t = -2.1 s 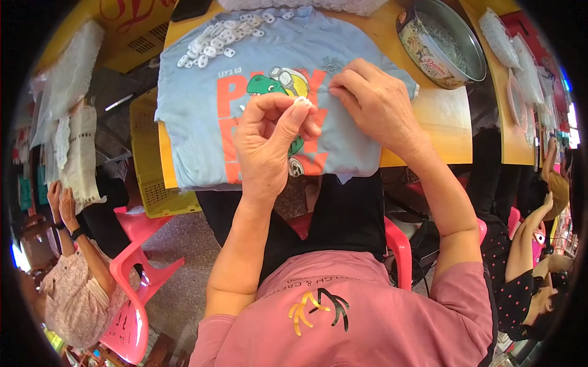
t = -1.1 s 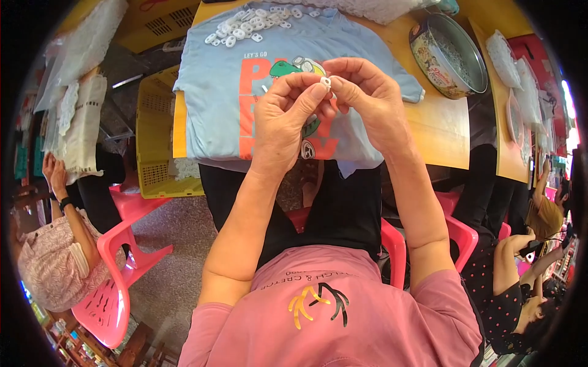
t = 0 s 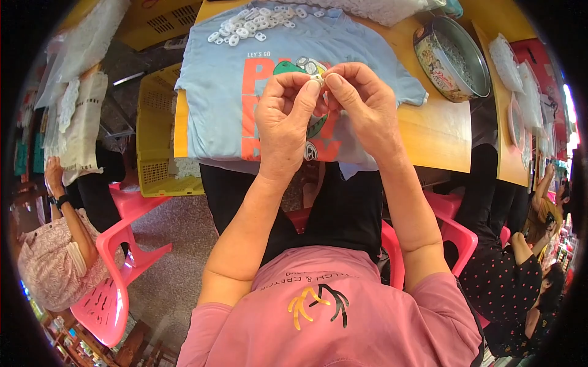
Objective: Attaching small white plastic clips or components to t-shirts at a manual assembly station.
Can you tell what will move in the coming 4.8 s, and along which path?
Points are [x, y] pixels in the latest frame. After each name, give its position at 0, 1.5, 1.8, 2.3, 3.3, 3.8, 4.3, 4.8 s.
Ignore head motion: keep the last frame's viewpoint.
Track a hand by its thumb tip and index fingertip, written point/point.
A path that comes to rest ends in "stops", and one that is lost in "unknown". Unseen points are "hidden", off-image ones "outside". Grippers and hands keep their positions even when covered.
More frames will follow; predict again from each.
small white plastic clip: [317, 78] [321, 84] [320, 80] [324, 82] [330, 92] [328, 91] [301, 87] [302, 85]
right hand: [333, 77]/[325, 77] [332, 85]/[331, 86] [335, 80]/[332, 80] [339, 85]/[337, 85] [344, 95]/[342, 94] [345, 93]/[343, 92] [254, 28]/[254, 21] [275, 23]/[272, 16]

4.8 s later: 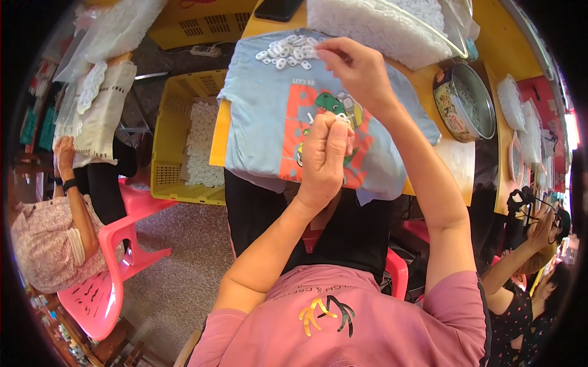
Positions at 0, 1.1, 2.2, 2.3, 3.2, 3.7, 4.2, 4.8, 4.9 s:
white oval two-hole plastic cover: [311, 49] [359, 106] [363, 112] [363, 111] [371, 118] [365, 111] stops
left hand: [343, 125]/[347, 136] [344, 122]/[351, 123] stops
right hand: [321, 55]/[318, 47] [375, 108]/[362, 100] [377, 113]/[358, 107] [377, 113]/[358, 106] [377, 122]/[373, 113] [377, 114]/[370, 107] stops

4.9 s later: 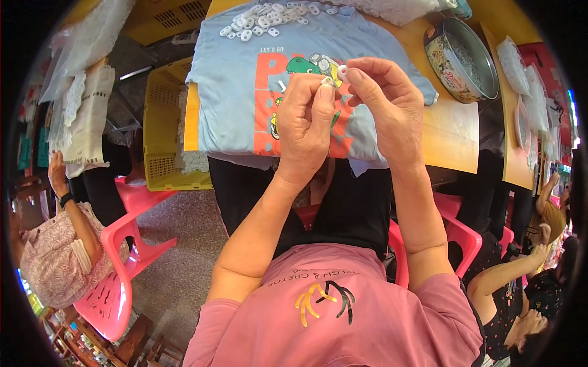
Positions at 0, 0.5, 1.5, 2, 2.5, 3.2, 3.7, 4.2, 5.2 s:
small white plastic clip: [328, 82] [327, 81] [328, 81] [330, 85] [334, 94] [333, 96] [166, 87] hidden hidden
white oval two-hole plastic cover: [343, 71] [336, 75] [333, 75] [337, 78] [338, 87] [333, 94] [166, 87] hidden hidden
left hand: [325, 89]/[333, 90] [324, 88]/[333, 90] [331, 86]/[334, 98] [331, 91]/[333, 97] [332, 96]/[342, 63] [334, 102]/[347, 75] [318, 77]/[326, 62] [327, 79]/[333, 57] [350, 99]/[352, 88]
right hand: [356, 74]/[351, 64] [351, 80]/[344, 68] [345, 80]/[338, 71] [353, 81]/[341, 71] [353, 88]/[331, 74] [343, 95]/[325, 82] [212, 31]/[206, 28] [281, 30]/[289, 25] [362, 86]/[358, 96]

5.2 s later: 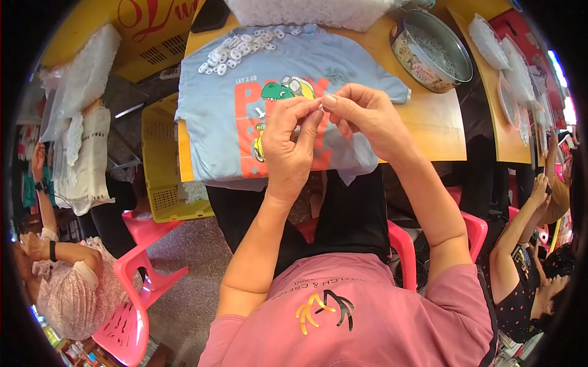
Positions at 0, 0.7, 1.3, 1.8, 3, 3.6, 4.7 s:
small white plastic clip: [322, 106] [320, 110] [316, 111] [317, 111] [314, 106] [316, 105] [310, 103]
left hand: [320, 114]/[320, 102] [318, 116]/[317, 113] [315, 117]/[311, 113] [315, 118]/[311, 114] [311, 112]/[310, 110] [311, 109]/[313, 102] [310, 106]/[308, 104]
right hand: [329, 98]/[328, 109] [335, 114]/[330, 107] [356, 92]/[353, 84] [366, 97]/[348, 85] [344, 89]/[343, 83] [332, 101]/[332, 95] [322, 93]/[315, 98]

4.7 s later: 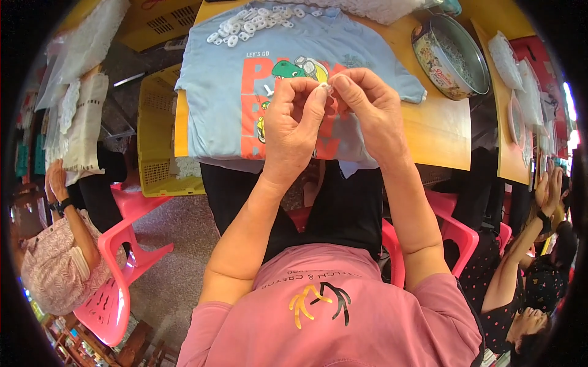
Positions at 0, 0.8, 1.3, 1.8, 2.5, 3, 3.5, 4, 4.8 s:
right hand: [339, 79]/[330, 83] [335, 85]/[331, 85] [329, 88]/[326, 87] [338, 85]/[332, 85] [343, 88]/[339, 86] [340, 98]/[344, 96] [336, 96]/[339, 95] [337, 92]/[337, 97] [336, 89]/[337, 97]

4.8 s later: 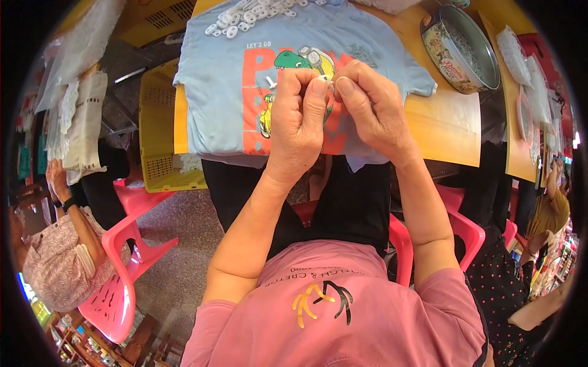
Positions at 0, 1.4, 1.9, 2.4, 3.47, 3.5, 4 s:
small white plastic clip: [323, 79] [328, 79] [322, 76] [324, 79] [313, 72] [314, 73] [319, 73]
left hand: [321, 83]/[322, 87] [325, 84]/[325, 88] [318, 79]/[321, 84] [322, 82]/[324, 86] [305, 75]/[311, 79] [306, 75]/[312, 79] [314, 78]/[320, 79]
right hand: [343, 82]/[344, 89] [338, 88]/[339, 88] [341, 87]/[344, 83] [338, 86]/[344, 86] [328, 82]/[326, 76] [328, 80]/[327, 74] [333, 78]/[330, 73]

